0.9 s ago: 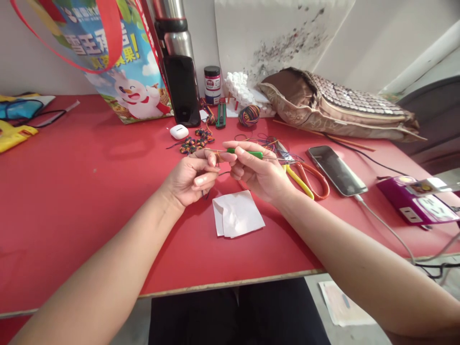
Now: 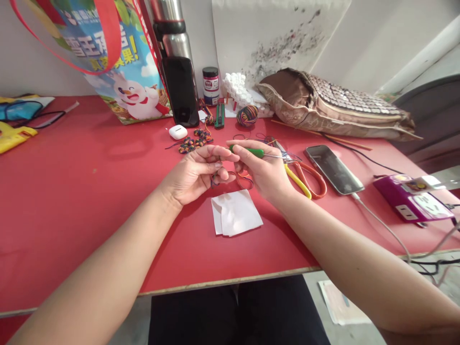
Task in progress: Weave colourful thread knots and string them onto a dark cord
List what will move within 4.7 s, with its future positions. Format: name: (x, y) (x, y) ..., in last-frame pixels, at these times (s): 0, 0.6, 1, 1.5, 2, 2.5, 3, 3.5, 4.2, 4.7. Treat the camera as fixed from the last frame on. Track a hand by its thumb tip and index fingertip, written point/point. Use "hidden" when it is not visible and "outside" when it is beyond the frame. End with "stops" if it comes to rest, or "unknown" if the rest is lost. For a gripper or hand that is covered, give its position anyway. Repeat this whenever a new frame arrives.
green-handled crochet hook: (249, 151) (249, 151) (247, 152) (244, 153) (246, 154) (254, 157) (257, 157) (247, 163) (251, 157) (251, 163)
multicoloured working thread: (221, 163) (222, 158) (223, 157) (222, 155) (225, 158) (229, 161) (229, 164) (226, 168) (225, 158) (219, 153)
left hand: (227, 168)/(228, 153) (221, 169)/(220, 153) (220, 169)/(232, 139) (220, 171)/(236, 139) (224, 174)/(238, 140) (228, 177)/(245, 139) (232, 167)/(235, 136) (227, 175)/(217, 162) (226, 168)/(236, 138) (220, 161)/(226, 126)
right hand: (230, 147)/(229, 147) (235, 145)/(229, 143) (233, 143)/(228, 147) (241, 137)/(232, 137) (237, 148)/(233, 139) (230, 151)/(226, 154) (231, 148)/(232, 156) (227, 155)/(228, 165) (234, 143)/(230, 150) (233, 151)/(228, 147)

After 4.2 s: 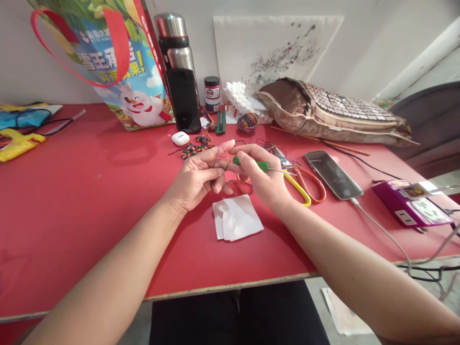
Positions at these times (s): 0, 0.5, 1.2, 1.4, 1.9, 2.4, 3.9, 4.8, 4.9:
green-handled crochet hook: (252, 164) (251, 170) (250, 156) (247, 156) (258, 161) (268, 161) (241, 171) (264, 155) (263, 155)
multicoloured working thread: (226, 165) (221, 160) (217, 156) (219, 159) (228, 177) (230, 180) (215, 159) (218, 165) (218, 165)
left hand: (227, 175)/(237, 145) (222, 167)/(227, 133) (217, 167)/(227, 134) (221, 168)/(228, 145) (229, 184)/(247, 160) (232, 188)/(249, 168) (227, 163)/(225, 141) (219, 172)/(232, 154) (219, 174)/(232, 155)
right hand: (235, 151)/(232, 157) (234, 158)/(229, 154) (243, 139)/(234, 150) (244, 132)/(234, 147) (253, 128)/(247, 166) (257, 129)/(247, 166) (229, 167)/(223, 163) (244, 143)/(245, 159) (246, 143)/(245, 158)

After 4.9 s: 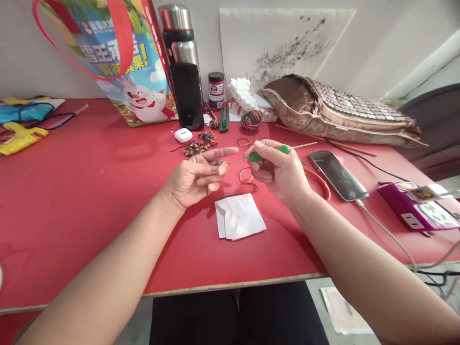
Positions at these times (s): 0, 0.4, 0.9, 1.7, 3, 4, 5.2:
green-handled crochet hook: (269, 153) (262, 155) (256, 155) (253, 157) (255, 158) (254, 158) (245, 170)
multicoloured working thread: (222, 163) (224, 164) (228, 161) (224, 158) (225, 160) (223, 158) (216, 155)
left hand: (222, 171)/(236, 152) (225, 172)/(236, 152) (231, 167)/(236, 141) (226, 161)/(233, 144) (227, 159)/(235, 151) (229, 164)/(232, 135) (218, 157)/(218, 130)
right hand: (251, 140)/(250, 156) (247, 143)/(249, 159) (250, 135)/(246, 149) (239, 149)/(236, 155) (235, 153)/(232, 155) (236, 152)/(235, 155) (228, 163)/(220, 161)

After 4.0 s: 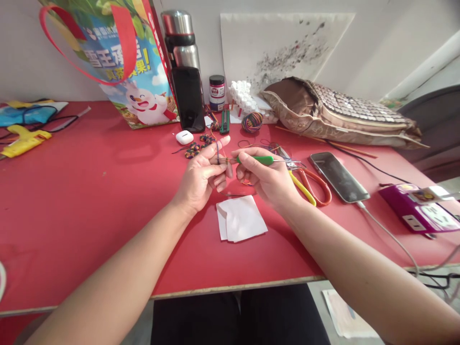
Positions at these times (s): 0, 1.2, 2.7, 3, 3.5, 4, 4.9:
green-handled crochet hook: (256, 160) (247, 172) (250, 166) (252, 163) (251, 166) (249, 171) (243, 174)
multicoloured working thread: (225, 160) (218, 157) stops
left hand: (230, 166)/(234, 137) (220, 159)/(220, 133) (223, 147)/(225, 134) (226, 149)/(226, 145) (226, 155)/(229, 145) (217, 156)/(222, 129) (222, 154)/(224, 129)
right hand: (237, 155)/(236, 157) (230, 166)/(222, 164) (235, 159)/(225, 156) (238, 155)/(231, 157) (235, 157)/(228, 163) (235, 163)/(225, 161) (228, 172)/(218, 162)

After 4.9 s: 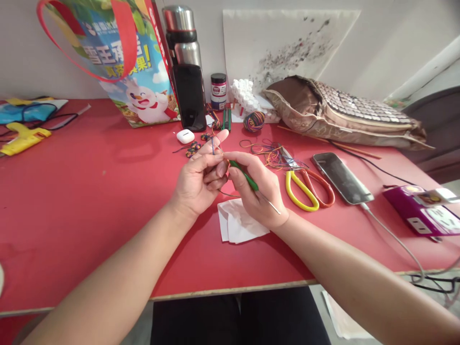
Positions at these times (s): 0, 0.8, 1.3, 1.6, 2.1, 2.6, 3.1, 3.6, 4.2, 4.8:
green-handled crochet hook: (245, 174) (247, 177) (249, 167) (249, 165) (252, 162) (254, 163) (255, 164) (255, 165) (257, 158) (257, 157)
multicoloured working thread: (221, 156) (220, 156) (219, 153) (216, 151) (212, 148) (211, 149) (210, 154) (209, 157) (214, 153) (219, 152)
left hand: (223, 154)/(226, 128) (226, 156)/(225, 127) (223, 153)/(221, 122) (220, 151)/(218, 120) (215, 150)/(213, 119) (212, 151)/(217, 120) (206, 157)/(225, 132) (204, 160)/(222, 142) (216, 158)/(232, 133) (224, 155)/(237, 141)
right hand: (230, 173)/(219, 162) (232, 176)/(222, 164) (242, 160)/(230, 153) (241, 158)/(231, 155) (243, 157)/(232, 154) (244, 157)/(231, 154) (245, 159)/(232, 158) (247, 160)/(234, 161) (253, 147)/(239, 152) (252, 145)/(241, 150)

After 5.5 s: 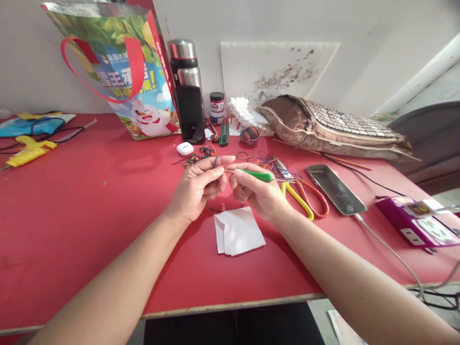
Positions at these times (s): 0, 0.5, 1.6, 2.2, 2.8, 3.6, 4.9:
multicoloured working thread: (222, 170) (224, 170) (220, 168) (220, 167) (223, 171) (221, 170) (217, 180)
left hand: (227, 168)/(233, 162) (230, 170)/(237, 165) (228, 166)/(231, 162) (224, 169)/(227, 163) (227, 176)/(224, 173) (225, 173)/(223, 170) (222, 169)/(237, 165)
right hand: (233, 170)/(228, 171) (231, 170)/(230, 177) (232, 166)/(233, 176) (236, 163)/(240, 175) (238, 165)/(239, 176) (237, 167)/(234, 174) (232, 178)/(232, 177)

